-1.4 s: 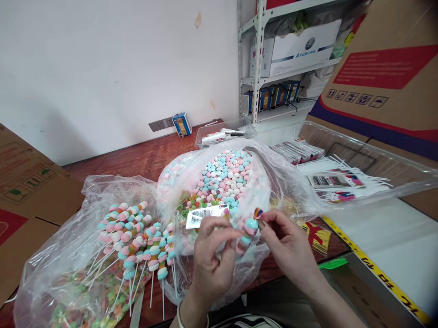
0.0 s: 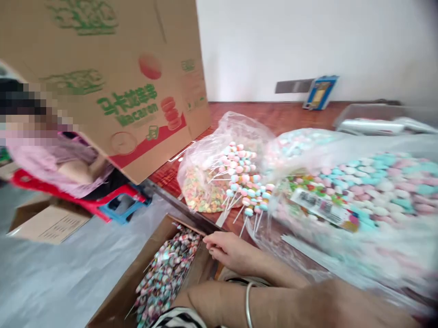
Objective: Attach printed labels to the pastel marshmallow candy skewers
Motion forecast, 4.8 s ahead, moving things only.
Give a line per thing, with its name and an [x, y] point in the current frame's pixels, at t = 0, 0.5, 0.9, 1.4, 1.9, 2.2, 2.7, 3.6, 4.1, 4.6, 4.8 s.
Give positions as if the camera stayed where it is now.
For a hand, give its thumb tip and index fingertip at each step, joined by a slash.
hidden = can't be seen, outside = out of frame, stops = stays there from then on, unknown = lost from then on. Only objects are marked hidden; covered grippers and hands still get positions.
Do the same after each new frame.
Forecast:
clear printed label sleeve: [323, 210] [323, 210] [323, 210] [317, 205] [350, 201] [356, 205] [347, 211] [337, 209] [354, 209] [353, 214] [350, 212]
right hand: [215, 245]/[204, 251] outside outside [351, 211]/[355, 201] [404, 206]/[385, 200] [400, 219]/[395, 208] [395, 225]/[386, 241] [430, 230]/[403, 233] [418, 233]/[421, 219] [396, 228]/[380, 224] [393, 229]/[375, 224]

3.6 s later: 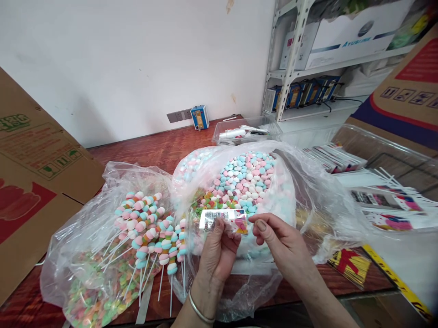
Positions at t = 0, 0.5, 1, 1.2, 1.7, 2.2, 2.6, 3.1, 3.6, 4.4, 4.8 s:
pastel marshmallow skewer: hidden hidden hidden hidden hidden hidden hidden hidden hidden [183, 243] [188, 220]
clear printed label sleeve: [223, 225] [225, 224] [228, 228] [226, 227] [215, 237] [202, 242] [196, 238] [180, 246] [57, 312] [107, 266] [146, 244]
left hand: [221, 218]/[223, 221] [218, 220]/[221, 222] [225, 223]/[225, 222] [229, 223]/[227, 220] [207, 227]/[211, 227] [193, 234]/[198, 234] [200, 233]/[199, 225] [182, 240]/[180, 237] [42, 309]/[49, 310] [99, 264]/[100, 264] [147, 240]/[144, 242]
right hand: [255, 222]/[252, 228] [249, 233]/[246, 221] [243, 232]/[238, 232] [242, 234]/[236, 234] [228, 255]/[223, 238] [213, 246]/[204, 253] [216, 241]/[214, 251] [203, 246]/[199, 257] [129, 266]/[126, 266] [187, 239]/[183, 238] [218, 237]/[215, 243]

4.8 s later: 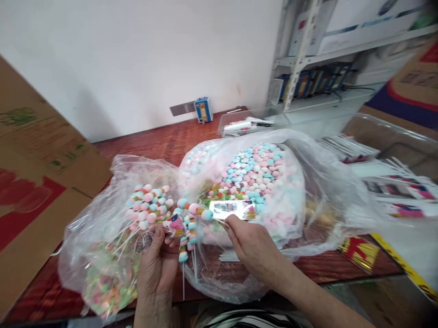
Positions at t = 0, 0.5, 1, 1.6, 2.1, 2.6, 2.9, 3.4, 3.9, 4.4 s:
pastel marshmallow skewer: [198, 210] [285, 207] [274, 215] [280, 228] [283, 225] [282, 227] [281, 228] [282, 229] [280, 227] [274, 228]
clear printed label sleeve: [159, 233] [230, 197] [229, 201] [229, 207] [231, 208] [233, 208] [232, 208] [232, 208] [230, 206] [234, 209]
left hand: [161, 229]/[158, 231] [228, 195]/[226, 196] [230, 197]/[227, 200] [235, 204]/[228, 202] [234, 203]/[231, 203] [238, 204]/[234, 205] [239, 204]/[235, 204] [238, 204]/[233, 203] [237, 201]/[234, 200] [239, 204]/[235, 206]
right hand: [229, 227]/[226, 232] [333, 249]/[318, 242] [331, 254]/[316, 245] [345, 265]/[329, 250] [349, 257]/[327, 251] unknown

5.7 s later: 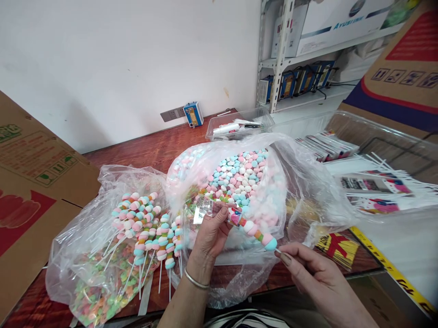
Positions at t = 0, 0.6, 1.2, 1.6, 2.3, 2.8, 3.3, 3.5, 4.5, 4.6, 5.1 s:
pastel marshmallow skewer: [249, 228] [242, 217] [237, 222] [240, 216] [247, 204] [240, 207] [241, 204] [243, 207] [244, 215] [228, 209] [130, 232]
clear printed label sleeve: [219, 212] [226, 200] [226, 207] [239, 215] [246, 203] [240, 207] [240, 203] [242, 205] [244, 213] [227, 206] [127, 230]
left hand: [227, 206]/[226, 205] [228, 205]/[231, 199] [227, 200]/[232, 204] [240, 207]/[245, 205] [263, 222]/[263, 217] [265, 225]/[276, 225] [256, 224]/[257, 223] [258, 227]/[259, 222] [253, 237]/[255, 230] [242, 231]/[243, 222] [162, 240]/[163, 237]
right hand: [282, 255]/[275, 256] [269, 254]/[261, 249] [262, 246]/[256, 260] [259, 240]/[255, 244] [265, 237]/[258, 237] [269, 235]/[269, 220] [266, 242]/[264, 223] [266, 244]/[258, 233] [248, 231]/[249, 252] [242, 226]/[244, 245] [234, 269]/[236, 279]

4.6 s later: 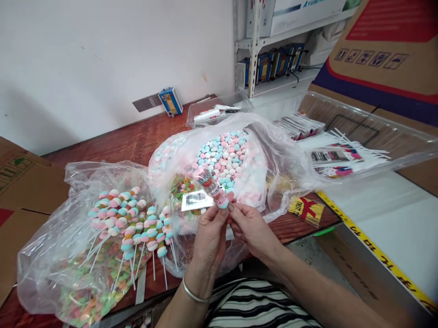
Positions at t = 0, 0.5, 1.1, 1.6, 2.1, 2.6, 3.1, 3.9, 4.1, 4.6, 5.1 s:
pastel marshmallow skewer: [214, 190] [110, 226] [159, 211] [198, 221] [232, 194] [228, 196] [220, 197] [256, 203] [253, 201] [235, 191] [243, 192]
clear printed label sleeve: [212, 188] [107, 224] [158, 210] [198, 219] [231, 192] [227, 194] [221, 196] [258, 202] [254, 200] [235, 188] [245, 190]
gold twist tie: hidden hidden hidden hidden hidden [280, 213] [291, 222] [242, 221] [241, 218] [231, 212] [232, 210]
left hand: [228, 207]/[228, 200] [148, 229]/[150, 226] [165, 224]/[166, 225] [222, 238]/[223, 238] [242, 211]/[242, 212] [240, 214]/[238, 213] [214, 210]/[217, 210] [234, 220]/[238, 209] [236, 215]/[238, 213] [235, 209]/[234, 209] [231, 213]/[235, 206]
right hand: [227, 203]/[231, 221] [224, 244]/[226, 252] [223, 247]/[227, 256] [285, 215]/[277, 216] [280, 212]/[279, 214] [285, 216]/[282, 219] [305, 240]/[313, 251] [250, 228]/[249, 234] [247, 221]/[248, 227] [238, 216]/[234, 207] [239, 208]/[238, 214]

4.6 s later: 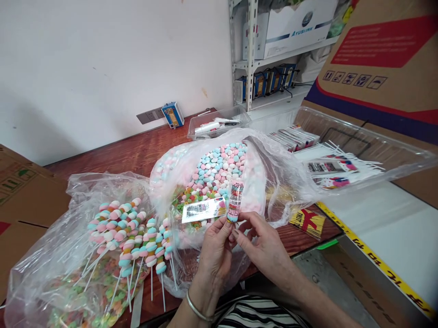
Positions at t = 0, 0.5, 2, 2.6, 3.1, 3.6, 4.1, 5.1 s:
pastel marshmallow skewer: [235, 202] [243, 203] [228, 221] outside outside hidden hidden hidden
clear printed label sleeve: [235, 200] [245, 202] [227, 219] outside outside hidden hidden hidden
gold twist tie: [232, 224] [233, 222] [232, 240] hidden hidden hidden hidden hidden
clear printed label sleeve: [204, 210] [204, 210] [204, 210] [204, 210] [204, 210] [204, 210] [202, 209] [188, 222]
left hand: [235, 221]/[235, 222] [232, 225]/[235, 218] [194, 228]/[241, 224] [200, 280]/[252, 237] unknown
right hand: [239, 228]/[235, 219] [239, 220]/[239, 226] [245, 233]/[244, 242] [234, 217]/[232, 217] outside [204, 233]/[199, 236] [217, 197]/[216, 200] [196, 212]/[205, 222]

